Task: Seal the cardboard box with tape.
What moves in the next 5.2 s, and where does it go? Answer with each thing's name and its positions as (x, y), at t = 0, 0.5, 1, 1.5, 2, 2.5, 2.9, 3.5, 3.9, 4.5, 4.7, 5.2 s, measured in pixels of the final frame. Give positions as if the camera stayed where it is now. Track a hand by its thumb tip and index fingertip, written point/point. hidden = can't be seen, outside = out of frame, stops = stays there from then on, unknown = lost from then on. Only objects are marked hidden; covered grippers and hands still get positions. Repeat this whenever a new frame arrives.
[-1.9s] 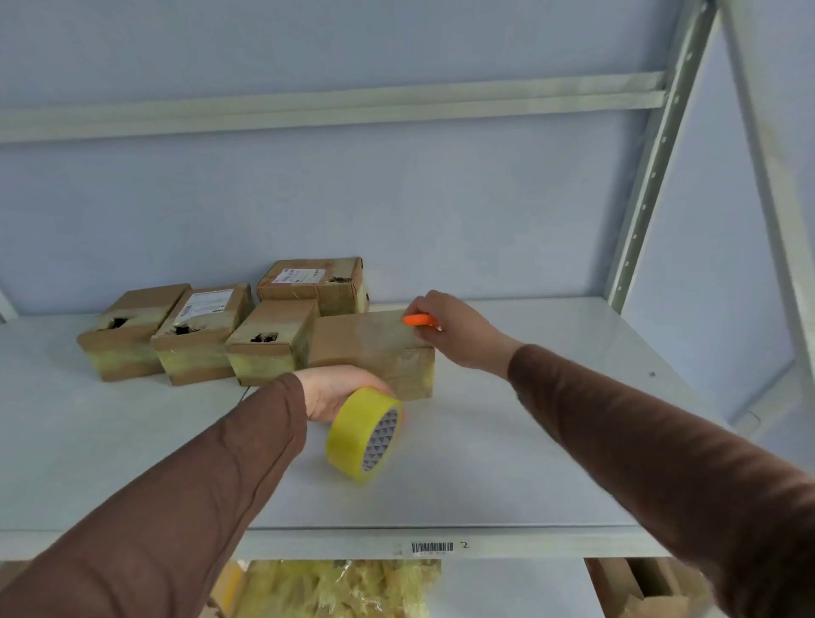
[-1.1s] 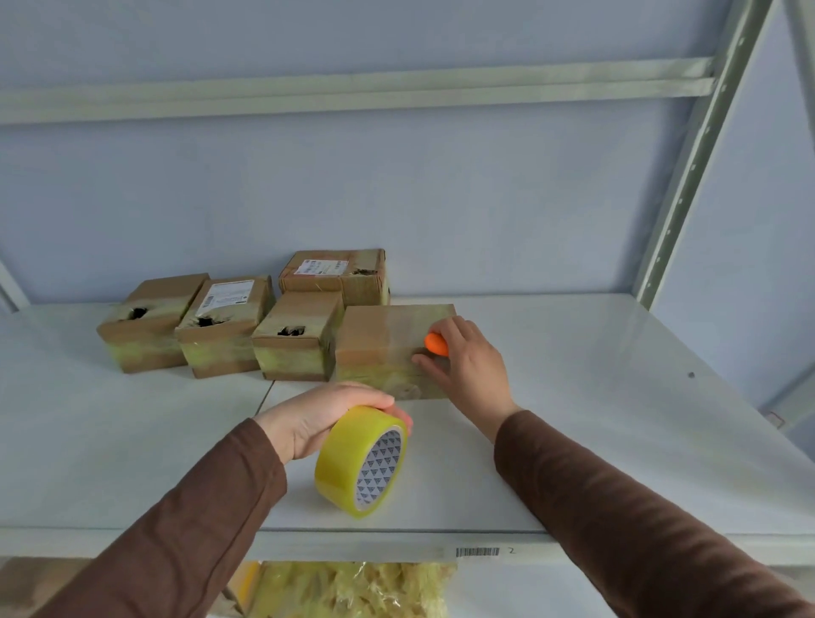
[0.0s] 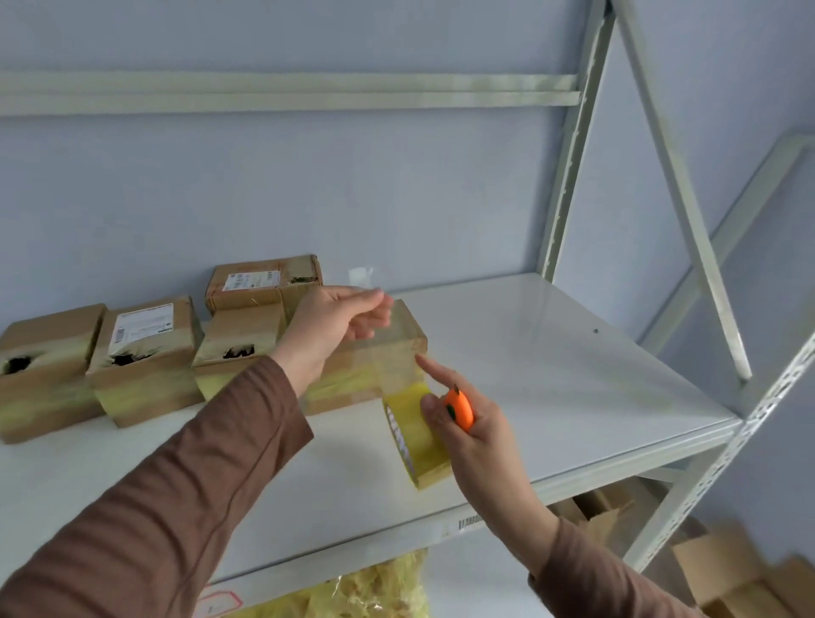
cardboard box with white label: (369, 359) (369, 359) (369, 359) (369, 359) (369, 359) (376, 350) (369, 350) (360, 353) (373, 347) (359, 345) (355, 347) (368, 339)
yellow tape roll: (419, 436) (437, 421) (438, 423) (439, 424) (443, 426) (462, 367) (452, 323) (435, 314) (458, 385) (435, 340) (430, 323) (441, 406)
orange carrot-shaped cutter: (460, 408) (461, 374) (456, 377) (455, 378) (458, 381) (477, 320) (488, 296) (473, 325) (489, 358) (466, 332) (466, 332) (461, 376)
left hand: (385, 295)/(392, 305) (397, 283)/(388, 296) (392, 297)/(368, 270) (394, 292)/(390, 304) (395, 275)/(387, 282) (396, 327)/(400, 320) (386, 310)/(410, 289) (384, 337)/(399, 306) (383, 314)/(405, 287) (390, 355)/(400, 292) (384, 348)/(406, 307) (376, 334)/(416, 319)
right hand: (425, 391)/(419, 357) (425, 367)/(418, 373) (425, 373)/(419, 383) (426, 374)/(421, 379) (431, 375)/(421, 378) (447, 311)/(430, 320) (468, 274)/(445, 272) (445, 315)/(460, 343) (455, 355)/(468, 374) (442, 318)/(425, 337) (433, 330)/(425, 332) (424, 381)/(428, 397)

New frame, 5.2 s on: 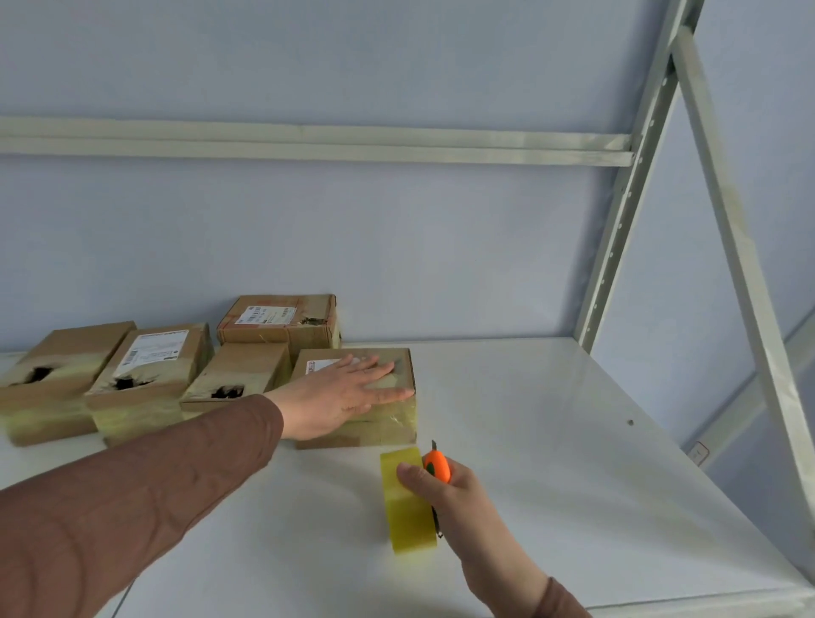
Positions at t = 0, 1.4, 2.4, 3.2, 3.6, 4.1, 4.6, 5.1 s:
yellow tape roll: (407, 499) (401, 499) (358, 507) (302, 527) (225, 558) (132, 537) (128, 519) (128, 519)
orange carrot-shaped cutter: (437, 468) (413, 414) (412, 396) (371, 413) (278, 450) (210, 501) (214, 521) hidden
left hand: (366, 394)/(409, 385) (407, 436)/(418, 448) (367, 456)/(374, 473) (331, 451)/(349, 469) (278, 474)/(290, 493) (201, 505)/(208, 457) (298, 425)/(299, 377) (363, 401)/(363, 359)
right hand: (392, 467)/(397, 485) (408, 415)/(412, 402) (396, 411)/(406, 393) (364, 410)/(361, 410) (266, 452)/(286, 457) (212, 486)/(226, 478) (339, 406)/(338, 399) (378, 404)/(376, 363)

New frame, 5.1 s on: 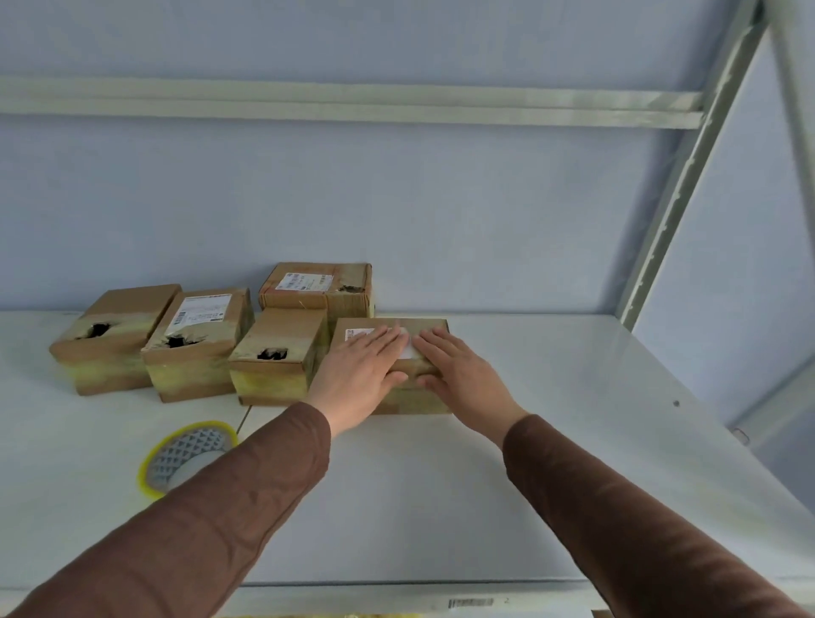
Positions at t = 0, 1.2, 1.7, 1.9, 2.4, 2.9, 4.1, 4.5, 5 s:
cardboard box with white label: (395, 364) (415, 401) (416, 420) (415, 420) (423, 410) (422, 430) (420, 422) (414, 406) (430, 397)
left hand: (403, 368)/(403, 327) (349, 351)/(341, 347) (406, 377)/(377, 351) (402, 384)/(375, 357) (372, 367)/(387, 364) (410, 390)/(408, 353) (394, 385)/(376, 360) (365, 377)/(358, 378) (441, 404)/(390, 354)
right hand: (419, 372)/(417, 332) (483, 353)/(478, 345) (453, 368)/(458, 358) (445, 382)/(458, 363) (483, 368)/(477, 372) (455, 408)/(447, 363) (461, 377)/(468, 358) (446, 344)/(485, 321) (444, 346)/(453, 307)

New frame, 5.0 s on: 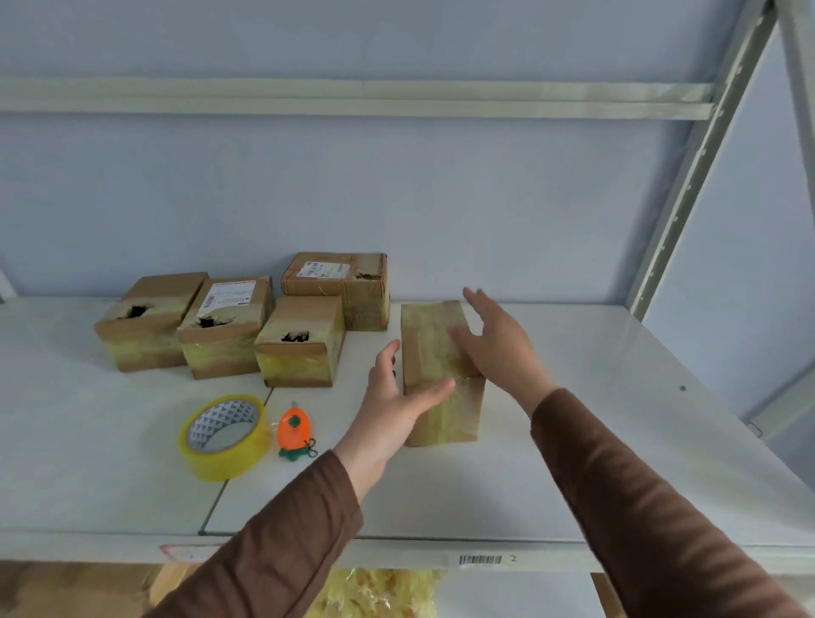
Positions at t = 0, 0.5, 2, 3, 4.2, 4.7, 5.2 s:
cardboard box with white label: (442, 372) (444, 367) (444, 367) (444, 367) (455, 359) (429, 332) (420, 329)
yellow tape roll: (225, 436) (236, 454) (435, 472) (483, 491) (509, 425) (440, 254) (461, 295)
orange carrot-shaped cutter: (294, 432) (292, 429) (481, 453) (512, 441) (539, 381) (490, 254) (505, 283)
left hand: (452, 377)/(404, 334) (271, 431)/(281, 409) (398, 272)/(401, 277) (438, 296)/(424, 283) (449, 348)/(466, 315) (414, 285)/(427, 272) (419, 316)/(433, 270)
right hand: (454, 327)/(464, 291) (301, 431)/(329, 377) (437, 429)/(433, 368) (452, 428)/(456, 425) (486, 376)/(474, 357) (456, 255)/(446, 255) (467, 279)/(469, 302)

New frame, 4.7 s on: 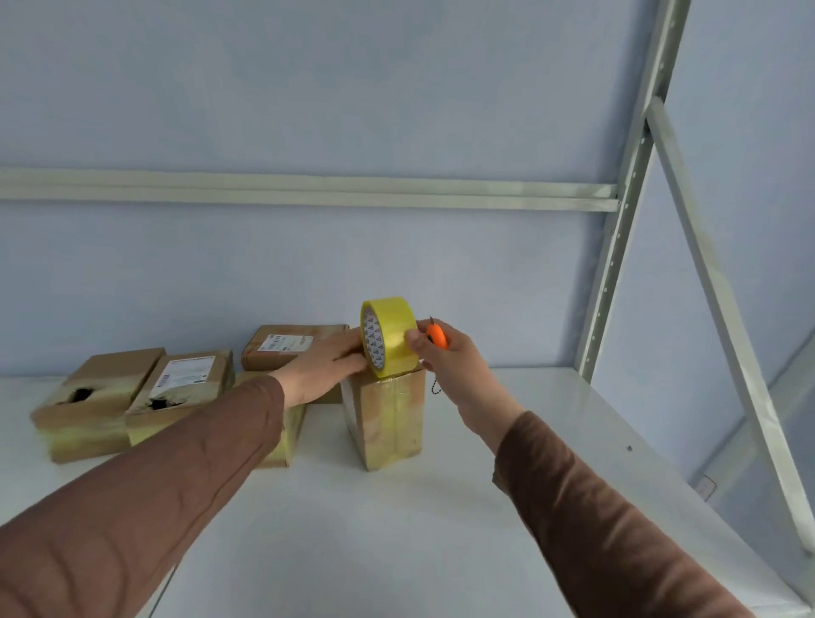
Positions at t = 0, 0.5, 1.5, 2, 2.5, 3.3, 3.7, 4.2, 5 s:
cardboard box with white label: (385, 408) (377, 405) (391, 404) (389, 424) (396, 408) stops
yellow tape roll: (390, 336) (408, 376) (408, 400) (395, 368) (421, 479) (424, 515) (423, 518) (421, 513) (325, 552)
orange carrot-shaped cutter: (436, 335) (448, 364) (450, 420) (430, 382) (446, 456) (465, 486) (443, 413) (422, 428) (390, 429)
left hand: (371, 359)/(384, 345) (377, 388)/(391, 343) (370, 374)/(395, 351) (391, 430)/(391, 360) (391, 420)/(411, 382) (418, 438)/(418, 458) (413, 451)/(436, 463) (413, 450)/(431, 459) (365, 471)/(374, 499)
right hand: (408, 333)/(400, 333) (416, 357)/(420, 378) (417, 416)/(424, 431) (401, 377)/(402, 390) (411, 448)/(418, 473) (429, 463)/(455, 498) (437, 416)/(442, 413) (424, 427)/(422, 421) (363, 449)/(379, 424)

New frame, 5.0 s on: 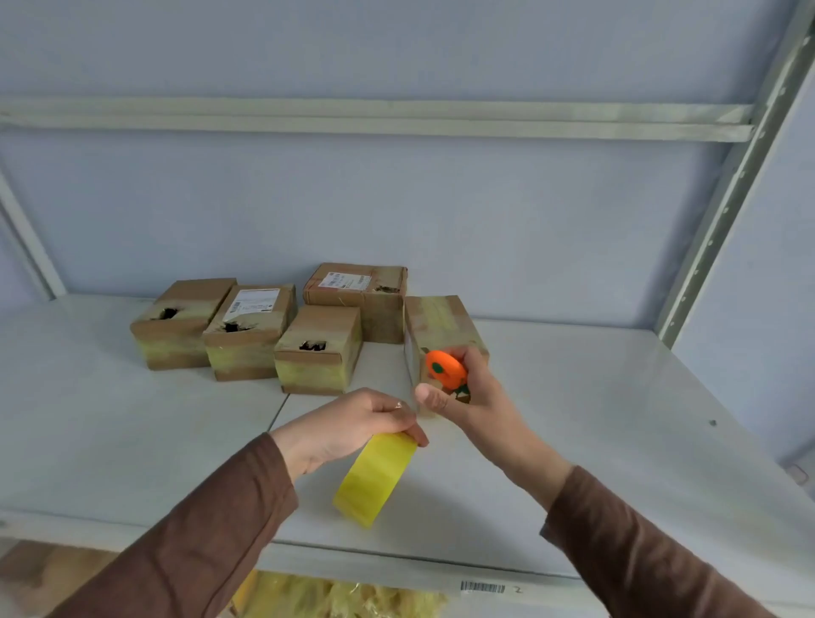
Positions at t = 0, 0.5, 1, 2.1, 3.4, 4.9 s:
cardboard box with white label: (443, 342) (443, 342) (443, 342) (441, 356) (447, 387) (450, 405)
yellow tape roll: (374, 478) (268, 461) (250, 457) (252, 436) stops
orange carrot-shaped cutter: (446, 371) (335, 392) (321, 436) (324, 435) hidden hidden
left hand: (416, 410)/(424, 437) (328, 406)/(311, 426) (320, 441)/(321, 370) (448, 374)/(438, 346) (427, 352)/(397, 338) (374, 334)/(398, 348)
right hand: (416, 388)/(433, 366) (324, 397)/(327, 400) (326, 426)/(333, 415) (459, 371)/(466, 345) (477, 351)/(486, 339) (530, 347)/(500, 364)

